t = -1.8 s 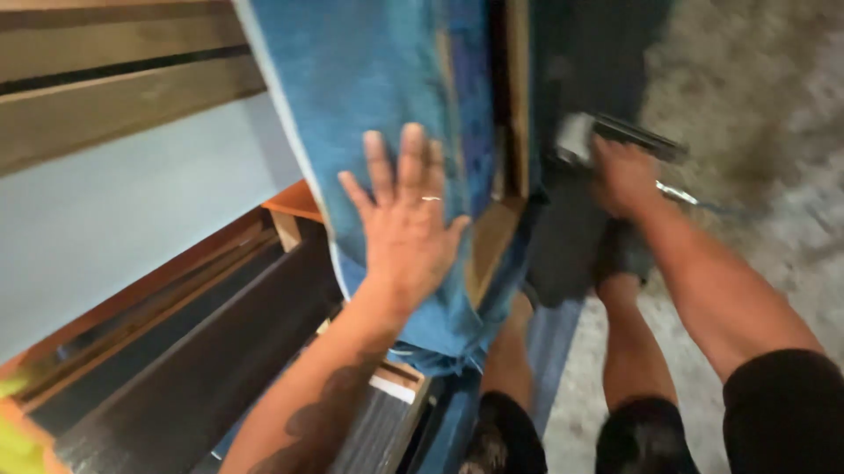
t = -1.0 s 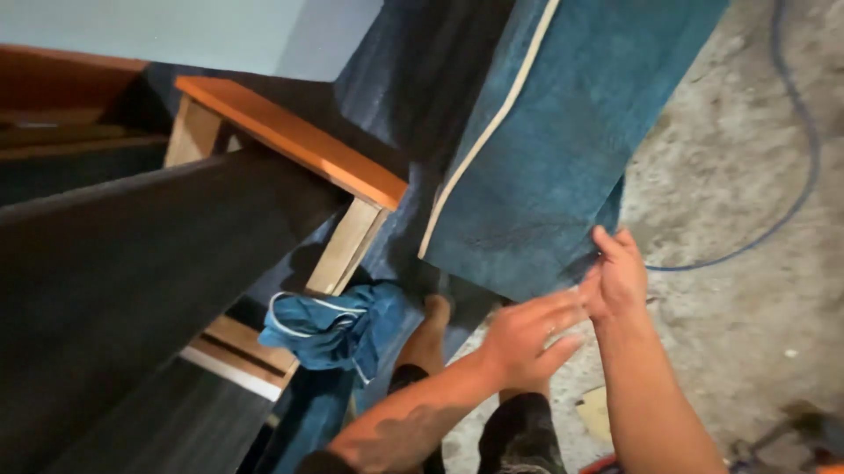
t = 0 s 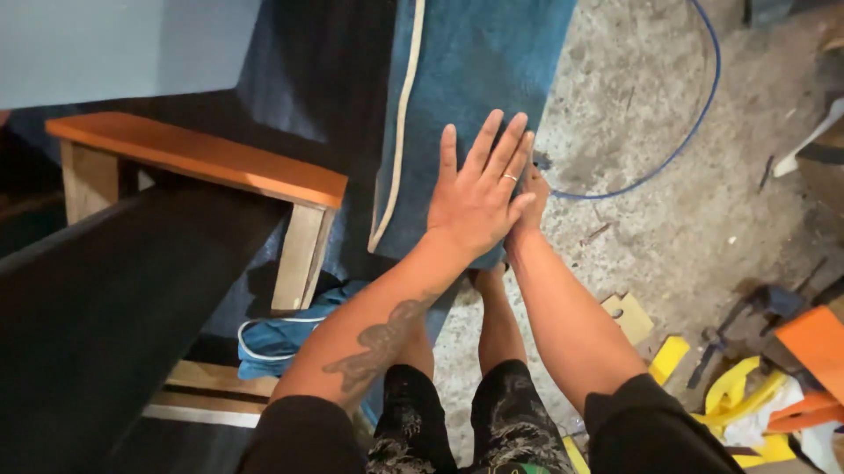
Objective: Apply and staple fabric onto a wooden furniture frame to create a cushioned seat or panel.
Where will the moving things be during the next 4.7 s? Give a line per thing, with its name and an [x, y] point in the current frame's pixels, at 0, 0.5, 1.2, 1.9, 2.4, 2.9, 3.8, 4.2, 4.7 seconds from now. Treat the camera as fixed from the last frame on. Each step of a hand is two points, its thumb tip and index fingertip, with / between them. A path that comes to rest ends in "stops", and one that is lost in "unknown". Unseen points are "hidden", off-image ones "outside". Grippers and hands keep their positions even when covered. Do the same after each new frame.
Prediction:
wooden seat frame covered in blue fabric: [468, 112] [479, 110] [475, 128] [484, 129] [473, 109] [521, 115] [527, 138] [529, 136] [503, 138]
pneumatic staple gun with blue hose: [541, 165] [541, 165] [541, 165] [541, 165] [541, 165] [518, 167] [546, 172] [554, 116] [512, 162]
left hand: [530, 199]/[524, 131] [529, 219]/[538, 142] [454, 114]/[409, 49] [450, 107]/[440, 56] [531, 172]/[549, 122] [535, 182]/[558, 121] [518, 201]/[545, 125] [522, 201]/[554, 125] [516, 199]/[537, 152]
right hand: [527, 162]/[510, 154] [540, 141]/[519, 139] [531, 138]/[507, 147] [536, 148]/[523, 155] [519, 143]/[500, 147] [505, 187]/[506, 167] [542, 191]/[542, 164] [541, 150]/[543, 121] [502, 158]/[500, 141]

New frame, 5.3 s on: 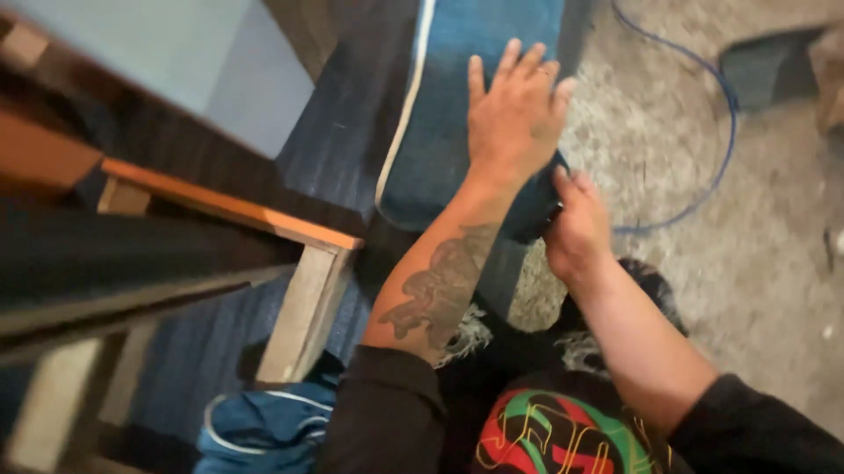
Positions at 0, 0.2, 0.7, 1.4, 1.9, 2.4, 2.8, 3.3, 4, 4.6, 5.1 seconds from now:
wooden seat frame covered in blue fabric: [481, 92] [474, 92] [479, 126] [476, 97] [483, 116] [481, 124] [470, 124] [472, 120] [476, 109] [473, 101] [476, 100]
left hand: [568, 89]/[555, 67] [542, 85]/[539, 59] [378, 170]/[401, 120] [498, 181]/[474, 138] [538, 205]/[541, 158] [395, 126]/[402, 91] [358, 90]/[397, 71] [381, 93]/[400, 68] [355, 81]/[406, 72] [383, 62]/[410, 40] [385, 66]/[406, 37]
right hand: [551, 173]/[535, 174] [543, 167]/[525, 179] [542, 170]/[518, 177] [528, 172]/[506, 183] [546, 150]/[524, 154] [535, 151]/[508, 162] [533, 150]/[505, 160] stops

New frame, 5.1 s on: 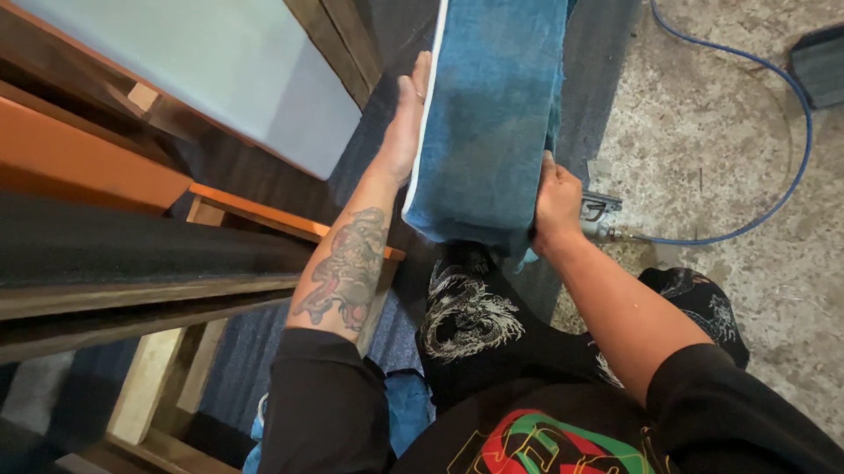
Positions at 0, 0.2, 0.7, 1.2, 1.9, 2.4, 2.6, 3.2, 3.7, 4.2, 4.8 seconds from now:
wooden seat frame covered in blue fabric: [491, 105] [487, 114] [488, 121] [488, 124] [494, 114] [533, 89] [540, 88] [538, 97] [537, 101] [546, 91] [539, 92]
pneumatic staple gun with blue hose: [597, 215] [597, 215] [597, 215] [597, 215] [597, 215] [597, 215] [582, 207] [586, 205] [588, 223] [580, 172] [568, 161]
left hand: [399, 78]/[423, 52] [382, 86]/[422, 63] [405, 108]/[421, 83] [414, 112]/[419, 80] [555, 183]/[544, 119] [549, 190]/[563, 112] [547, 184]/[561, 105] [549, 181]/[565, 98] [544, 201]/[564, 100] [549, 205]/[563, 97] [561, 191]/[566, 96]
right hand: [550, 152]/[521, 165] [547, 153]/[521, 162] [548, 152]/[521, 163] [546, 152]/[522, 167] [546, 160]/[520, 172] [570, 190]/[577, 188] [576, 229]/[576, 218] [583, 213]/[588, 200] [607, 241]/[586, 209] [598, 197]/[596, 178] [589, 197]/[581, 172]

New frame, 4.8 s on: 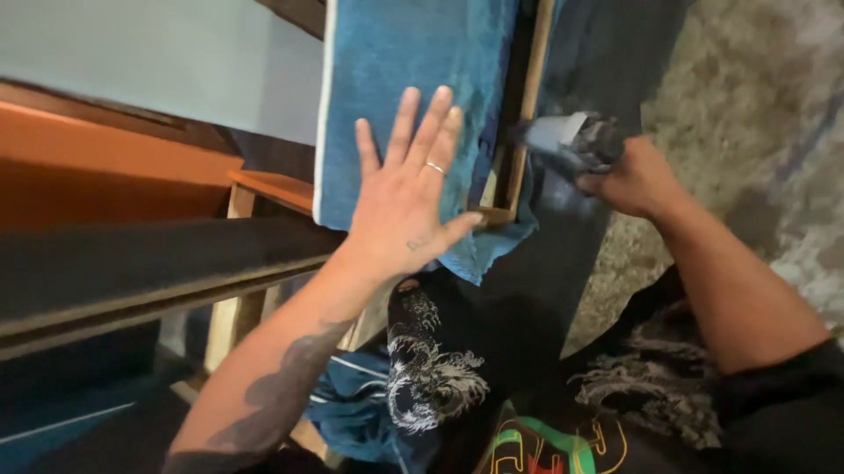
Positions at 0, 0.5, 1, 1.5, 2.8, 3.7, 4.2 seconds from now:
wooden seat frame covered in blue fabric: [422, 112] [357, 86] [405, 59] outside [378, 67] outside outside
pneumatic staple gun with blue hose: [570, 141] [622, 199] [572, 230] [572, 230] [649, 196] [657, 20] [657, 20]
left hand: [472, 220]/[452, 113] [443, 186]/[428, 178] [330, 227]/[310, 194] [332, 163]/[310, 119] [260, 132]/[220, 89] outside outside
right hand: [583, 192]/[578, 159] [631, 200]/[622, 188] [508, 245]/[538, 178] [463, 177]/[496, 138] [665, 202]/[657, 195] outside outside

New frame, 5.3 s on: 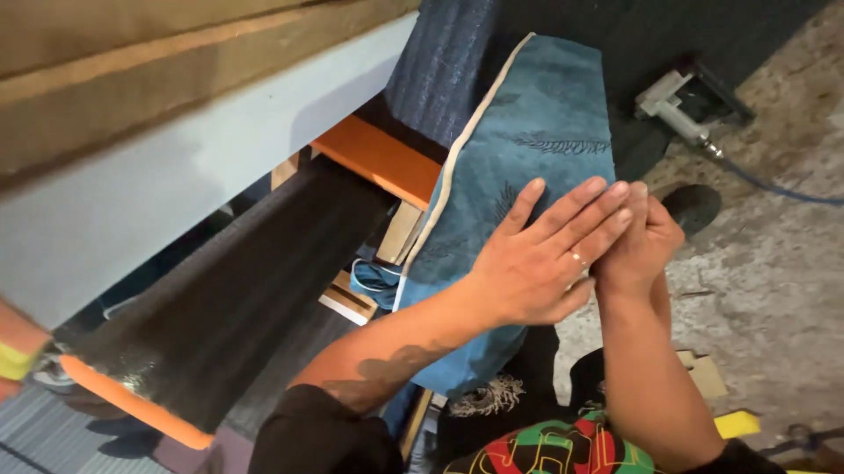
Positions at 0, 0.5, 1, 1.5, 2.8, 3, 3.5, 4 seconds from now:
wooden seat frame covered in blue fabric: [514, 211] [509, 221] [526, 219] [560, 195] [539, 200] [551, 198] [624, 160] [598, 138]
pneumatic staple gun with blue hose: [686, 105] [686, 105] [686, 105] [686, 105] [686, 105] [686, 105] [686, 105] [706, 106]
left hand: [579, 257]/[618, 203] [450, 164]/[485, 124] [534, 170]/[506, 157] [628, 230]/[652, 183] [561, 194]/[534, 139] [606, 227]/[589, 162] [597, 213]/[604, 157] [586, 205]/[589, 160]
right hand: [634, 193]/[611, 215] [638, 188]/[606, 209] [627, 187]/[597, 208] [635, 200]/[614, 220] [609, 174]/[588, 202] [604, 172]/[580, 197] [643, 152]/[659, 147] [680, 128]/[686, 110]

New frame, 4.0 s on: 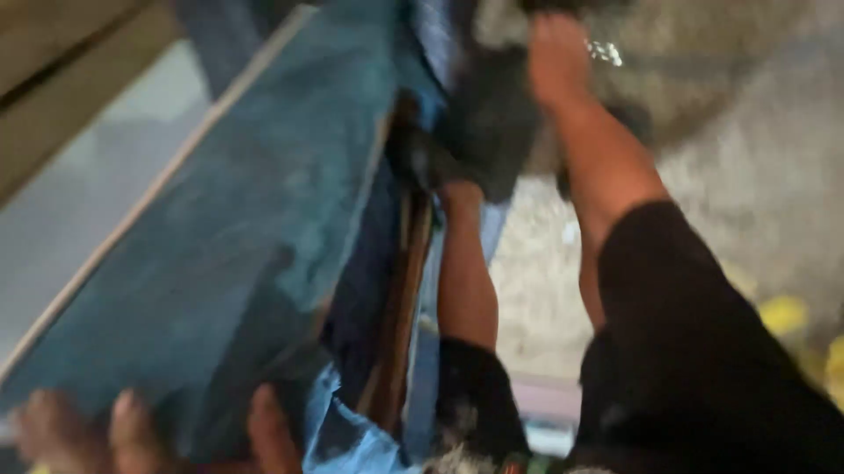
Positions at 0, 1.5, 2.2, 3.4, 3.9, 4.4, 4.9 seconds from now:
wooden seat frame covered in blue fabric: [224, 276] [171, 399] outside [216, 401] [286, 338] [208, 392] [189, 350]
pneumatic staple gun with blue hose: [561, 13] [368, 372] [457, 95] stops
left hand: [251, 386]/[126, 396] [253, 382]/[56, 387] outside/[22, 473] outside outside outside/[108, 418] [270, 405]/[198, 414]
right hand: [542, 54]/[539, 27] [400, 385]/[354, 345] [451, 180]/[446, 169] [345, 332]/[330, 318] [343, 335]/[336, 321] [338, 337]/[322, 319] [324, 338]/[333, 333]

